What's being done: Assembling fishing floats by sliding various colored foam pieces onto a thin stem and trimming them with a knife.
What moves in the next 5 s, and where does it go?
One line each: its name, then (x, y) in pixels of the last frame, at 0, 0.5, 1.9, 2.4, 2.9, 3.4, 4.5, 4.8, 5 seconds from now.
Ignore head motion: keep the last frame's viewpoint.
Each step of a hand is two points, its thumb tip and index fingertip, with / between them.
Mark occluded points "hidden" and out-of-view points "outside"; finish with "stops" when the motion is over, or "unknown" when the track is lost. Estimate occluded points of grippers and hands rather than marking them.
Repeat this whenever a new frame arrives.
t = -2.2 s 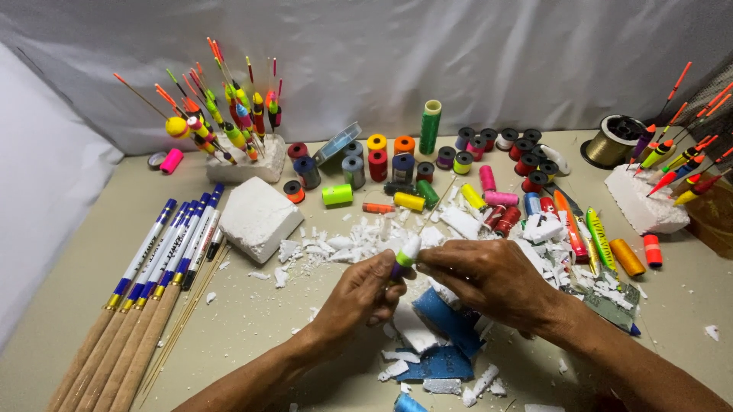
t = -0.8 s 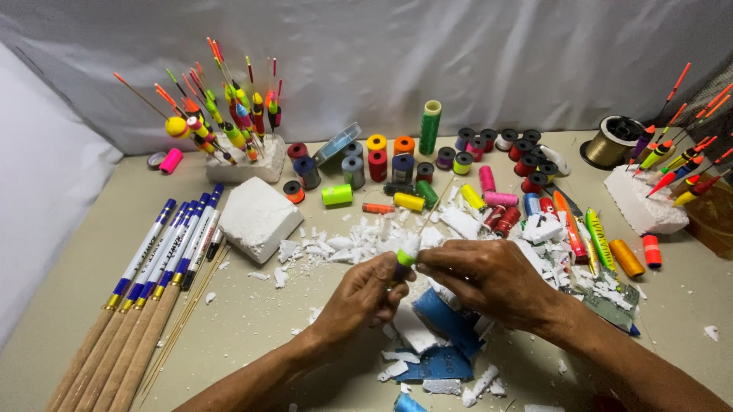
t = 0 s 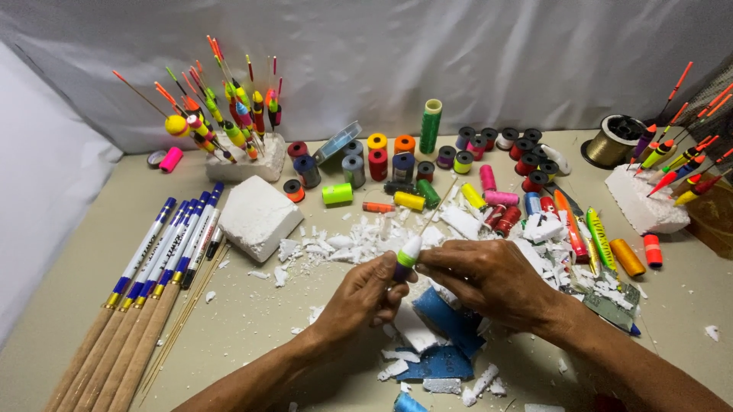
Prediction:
lime green thread spool: hidden (544, 358) (534, 350) (528, 342) (522, 345) (516, 344) (530, 342) (536, 344) (538, 344)

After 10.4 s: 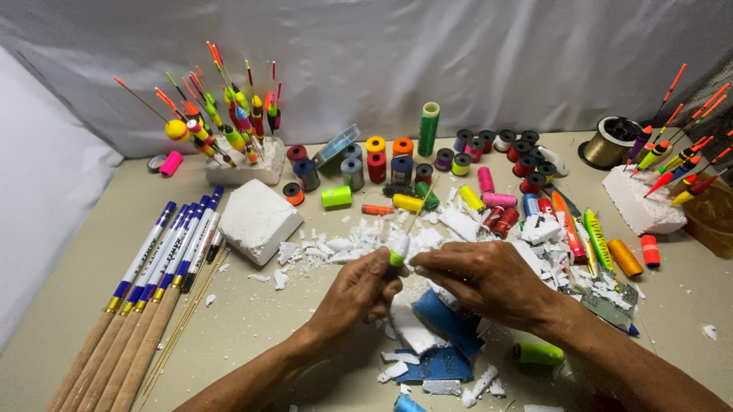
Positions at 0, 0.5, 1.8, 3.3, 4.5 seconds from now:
lime green thread spool: (538, 354) (538, 349) (519, 344) (509, 337) (499, 337)

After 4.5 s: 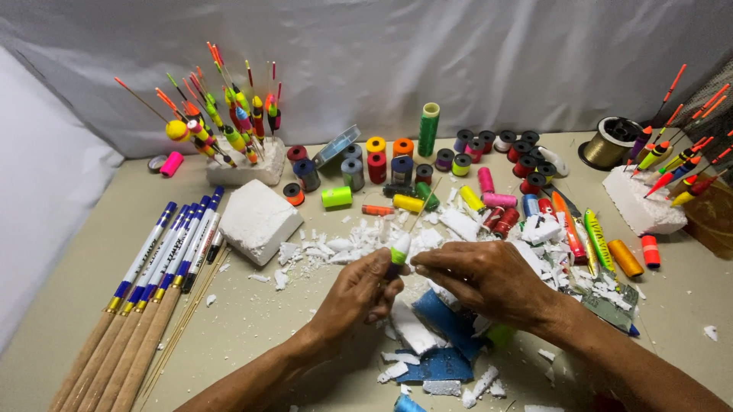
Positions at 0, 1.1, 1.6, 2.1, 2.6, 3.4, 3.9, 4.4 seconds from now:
lime green thread spool: (499, 336) (518, 342) stops
left hand: (386, 254)/(408, 275) (386, 254)/(408, 271) (388, 256)/(411, 276) (392, 262)/(399, 276) (387, 256)/(407, 271) (386, 255)/(396, 263) (386, 253)/(407, 264) (387, 255)/(396, 264)

